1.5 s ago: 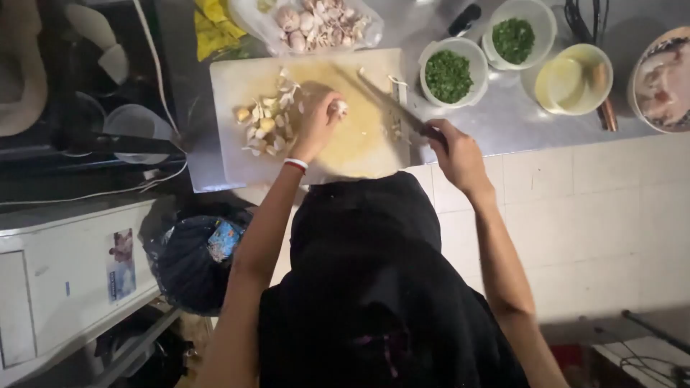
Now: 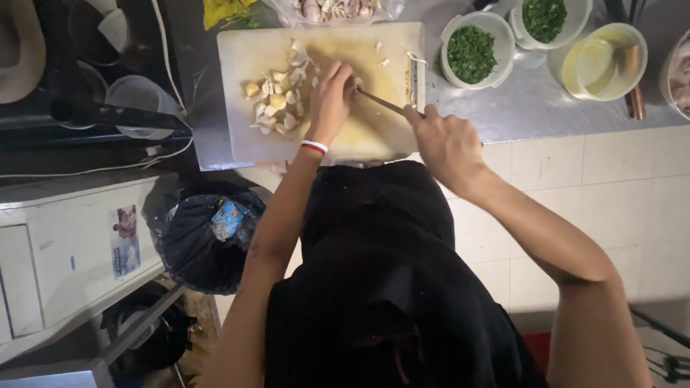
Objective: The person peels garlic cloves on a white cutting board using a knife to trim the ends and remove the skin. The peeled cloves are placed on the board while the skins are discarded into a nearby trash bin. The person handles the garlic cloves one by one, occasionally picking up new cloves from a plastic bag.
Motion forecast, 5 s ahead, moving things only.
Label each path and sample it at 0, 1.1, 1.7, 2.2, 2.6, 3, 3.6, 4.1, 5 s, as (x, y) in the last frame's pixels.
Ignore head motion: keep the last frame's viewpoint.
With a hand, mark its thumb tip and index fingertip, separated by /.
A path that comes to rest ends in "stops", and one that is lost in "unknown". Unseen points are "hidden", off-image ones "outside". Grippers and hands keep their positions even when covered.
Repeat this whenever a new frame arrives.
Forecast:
kitchen knife with red handle: (401, 110) (424, 118) (394, 78) stops
left hand: (348, 83)/(350, 83) (356, 95)/(364, 77) (355, 100)/(359, 81) (340, 78)/(336, 67) (344, 75)/(336, 78) (344, 72)/(336, 77) (348, 83)/(350, 72) (350, 86)/(350, 82) (346, 73)/(344, 89)
right hand: (437, 132)/(414, 110) (458, 156)/(446, 133) (364, 94)/(368, 83) (335, 98)/(338, 74) (337, 98)/(346, 76) (336, 97)/(346, 77) (352, 81)/(352, 82) (348, 82)/(345, 85) (336, 98)/(356, 104)

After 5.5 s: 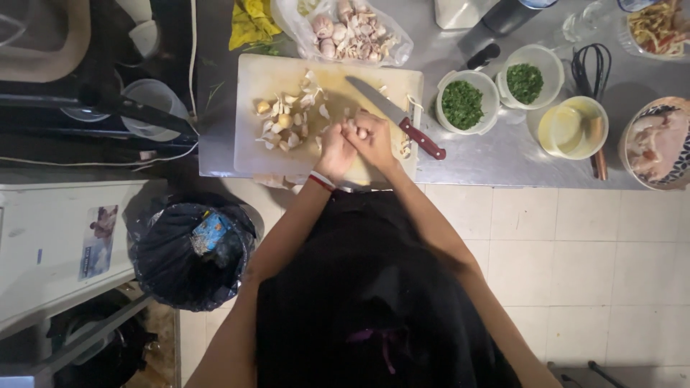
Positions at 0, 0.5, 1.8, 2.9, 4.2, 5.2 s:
kitchen knife with red handle: (397, 116) (397, 116) (397, 144) stops
small pale garlic bulb: (358, 130) (347, 103) (345, 109) (350, 105) stops
left hand: (348, 110)/(348, 115) (345, 100)/(341, 99) (344, 113)/(350, 103) (346, 96)/(343, 102) (347, 95)/(340, 99) (339, 93)/(338, 103)
right hand: (341, 126)/(356, 136) (356, 120)/(361, 104) (409, 158)/(411, 155) (408, 166)/(410, 158) (406, 164)/(406, 154) (410, 168)/(403, 152)

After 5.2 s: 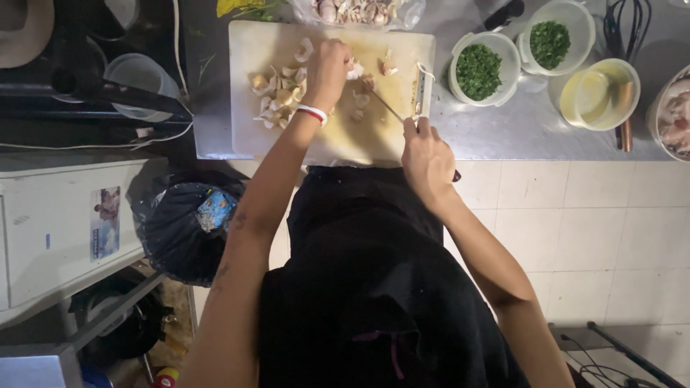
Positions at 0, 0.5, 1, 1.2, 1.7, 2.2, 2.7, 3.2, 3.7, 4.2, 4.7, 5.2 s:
kitchen knife with red handle: (403, 122) (401, 119) (403, 123) (406, 120) (401, 118) (399, 114) (397, 115) (430, 89) (438, 82) stops
small pale garlic bulb: (353, 70) (351, 66) (348, 59) (348, 61) (353, 58) (353, 56) (347, 61) (345, 68) (348, 81) (343, 84) (321, 27) hidden
left hand: (338, 60)/(337, 72) (334, 62)/(332, 65) (333, 47)/(335, 50) (335, 51)/(335, 55) (342, 54)/(339, 58) (335, 55)/(341, 59) (334, 64)/(338, 61) (335, 62)/(328, 71) (337, 75)/(336, 78) (333, 78)/(332, 81) (310, 21)/(309, 21) outside
right hand: (416, 143)/(409, 126) (407, 127)/(407, 130) (406, 135)/(403, 120) (411, 136)/(410, 125) (407, 133)/(407, 125) (403, 131)/(406, 122) (406, 127)/(404, 130) (434, 113)/(435, 91) (361, 89)/(366, 80) (369, 90)/(365, 80) (384, 107)/(372, 90) (421, 144)/(420, 133)

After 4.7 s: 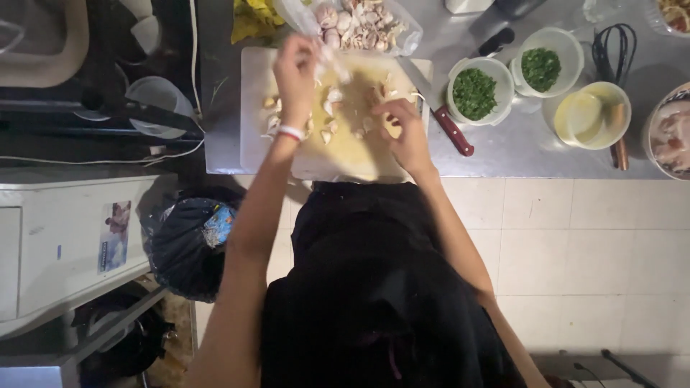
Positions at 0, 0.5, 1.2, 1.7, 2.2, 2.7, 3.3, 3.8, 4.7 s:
kitchen knife with red handle: (436, 106) (436, 106) (436, 106) (436, 106) (436, 106) (436, 106) (438, 106) (439, 108) (404, 147)
purplish garlic bulb: hidden hidden hidden hidden hidden hidden hidden (376, 44) (350, 101)
clear plastic bag of garlic: (353, 24) (353, 24) (337, 20) (334, 25) (337, 20) (338, 21) (339, 35) stops
left hand: (316, 51)/(316, 51) (320, 4)/outside (282, 24)/(295, 13) (307, 42)/(298, 20) (300, 37)/(323, 16) (334, 47)/(356, 34) (368, 53)/(380, 30) (369, 50)/(375, 40) (353, 109)/(354, 98)
right hand: (384, 128)/(373, 112) (419, 163)/(418, 152) (464, 145)/(460, 138) (451, 140)/(463, 130) (454, 142)/(463, 131) (453, 140)/(462, 131) (454, 140)/(463, 129) (449, 149)/(454, 138) (425, 174)/(421, 150)

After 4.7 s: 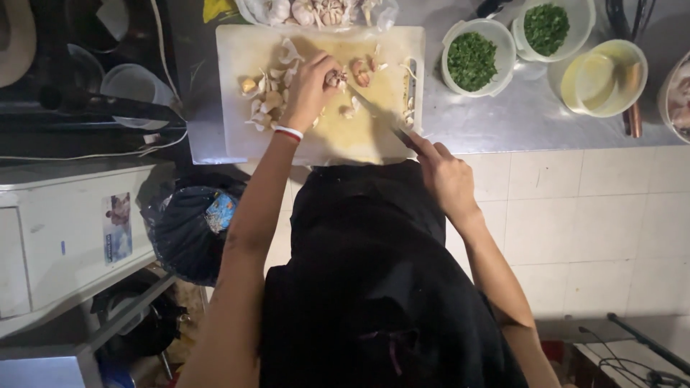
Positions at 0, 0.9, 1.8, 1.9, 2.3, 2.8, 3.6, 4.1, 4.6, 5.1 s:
kitchen knife with red handle: (395, 126) (401, 121) (415, 110) (424, 95) (417, 83) stops
purplish garlic bulb: (335, 79) (335, 80) (332, 78) (331, 76) (346, 87) (338, 92) (340, 94) (333, 88) (343, 86) (342, 93)
left hand: (339, 87)/(338, 75) (336, 88)/(336, 75) (337, 92)/(333, 67) (339, 89)/(332, 64) (359, 101)/(342, 75) (342, 95)/(331, 77) (330, 81)/(341, 82) (331, 99)/(334, 79) (335, 94)/(341, 90) (345, 93)/(350, 89)
right hand: (418, 155)/(412, 129) (429, 136)/(412, 119) (438, 141)/(432, 117) (446, 127)/(434, 103) (349, 102)/(357, 87) (339, 93)/(345, 91) (360, 88)/(350, 94) (334, 96)/(333, 73) (345, 86)/(339, 76) (343, 86)/(345, 93)

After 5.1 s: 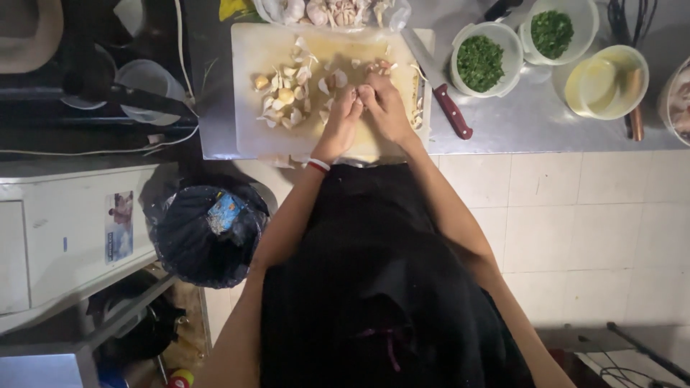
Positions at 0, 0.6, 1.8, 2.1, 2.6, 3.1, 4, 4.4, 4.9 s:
purplish garlic bulb: (359, 94) (357, 78) (361, 86) (357, 92) hidden hidden hidden hidden hidden
small cluster of garlic cloves: hidden hidden (404, 79) (395, 90) (425, 92) (422, 98) (352, 88) (360, 86) (362, 88)
left hand: (362, 94)/(366, 90) (354, 87)/(358, 78) (362, 95)/(371, 77) (358, 93)/(369, 76) (352, 99)/(350, 78) (350, 83)/(355, 76) (352, 87)/(351, 81) (346, 78)/(348, 71) (356, 98)/(362, 95)
right hand: (361, 87)/(361, 94) (365, 81)/(362, 65) (412, 75)/(399, 70) (400, 80)/(385, 82) (432, 83)/(420, 87) (429, 86)/(416, 93) (354, 81)/(351, 77) (358, 86)/(358, 71) (356, 88)/(359, 79)

